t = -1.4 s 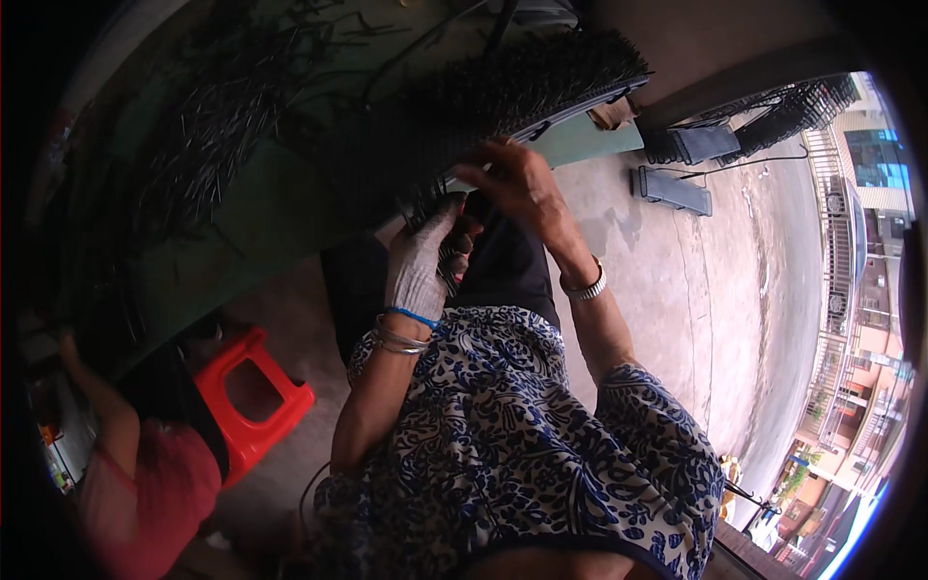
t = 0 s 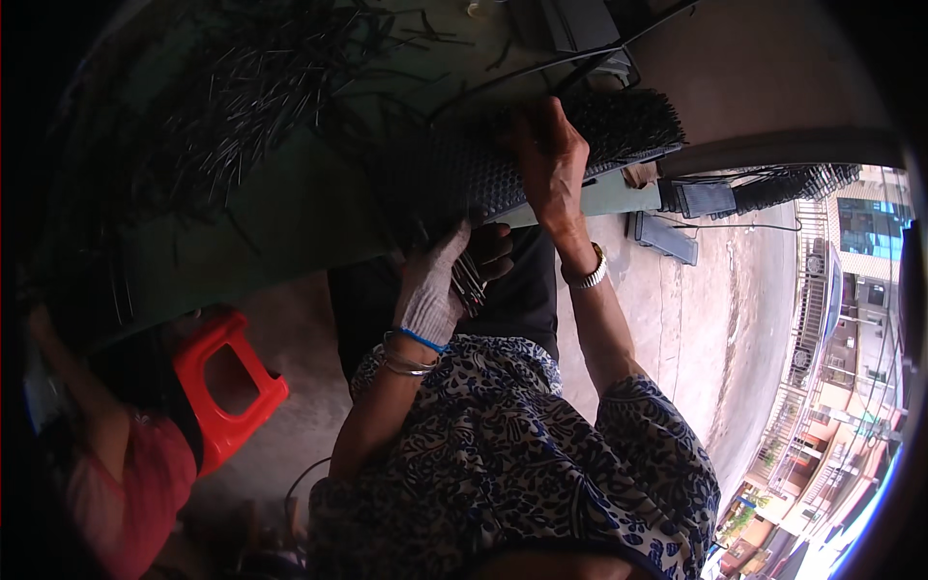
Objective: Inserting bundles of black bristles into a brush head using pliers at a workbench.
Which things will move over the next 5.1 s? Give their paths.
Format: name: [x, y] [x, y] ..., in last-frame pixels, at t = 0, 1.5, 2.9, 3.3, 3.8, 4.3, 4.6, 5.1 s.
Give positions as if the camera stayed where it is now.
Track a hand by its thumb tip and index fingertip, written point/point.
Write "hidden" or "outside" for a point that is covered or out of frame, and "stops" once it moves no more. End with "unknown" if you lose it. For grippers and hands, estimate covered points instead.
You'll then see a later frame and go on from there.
left hand: [463, 217]/[480, 220] [472, 229]/[485, 231] [468, 228]/[477, 229] [474, 225]/[482, 226] [475, 228]/[483, 237] [466, 230]/[480, 235] [469, 230]/[481, 238] [473, 231]/[483, 243]
right hand: [514, 121]/[523, 115] [529, 127]/[530, 123] [521, 124]/[530, 117] [517, 142]/[517, 126] [538, 148]/[540, 145] [524, 135]/[525, 125] [509, 148]/[515, 130] [488, 212]/[479, 202]

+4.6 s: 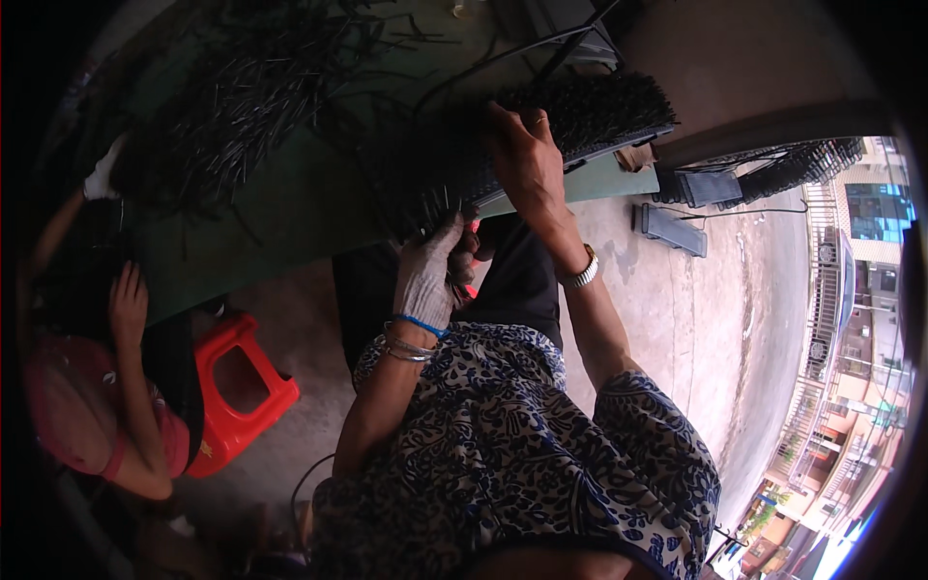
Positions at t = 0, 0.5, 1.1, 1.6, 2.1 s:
bundle of black bristles: [441, 225] [438, 223] [445, 243] [449, 260] [443, 236]
right hand: [491, 132]/[495, 115] [471, 192]/[464, 185] [527, 118]/[527, 117] [517, 115]/[519, 118] [497, 123]/[492, 105]

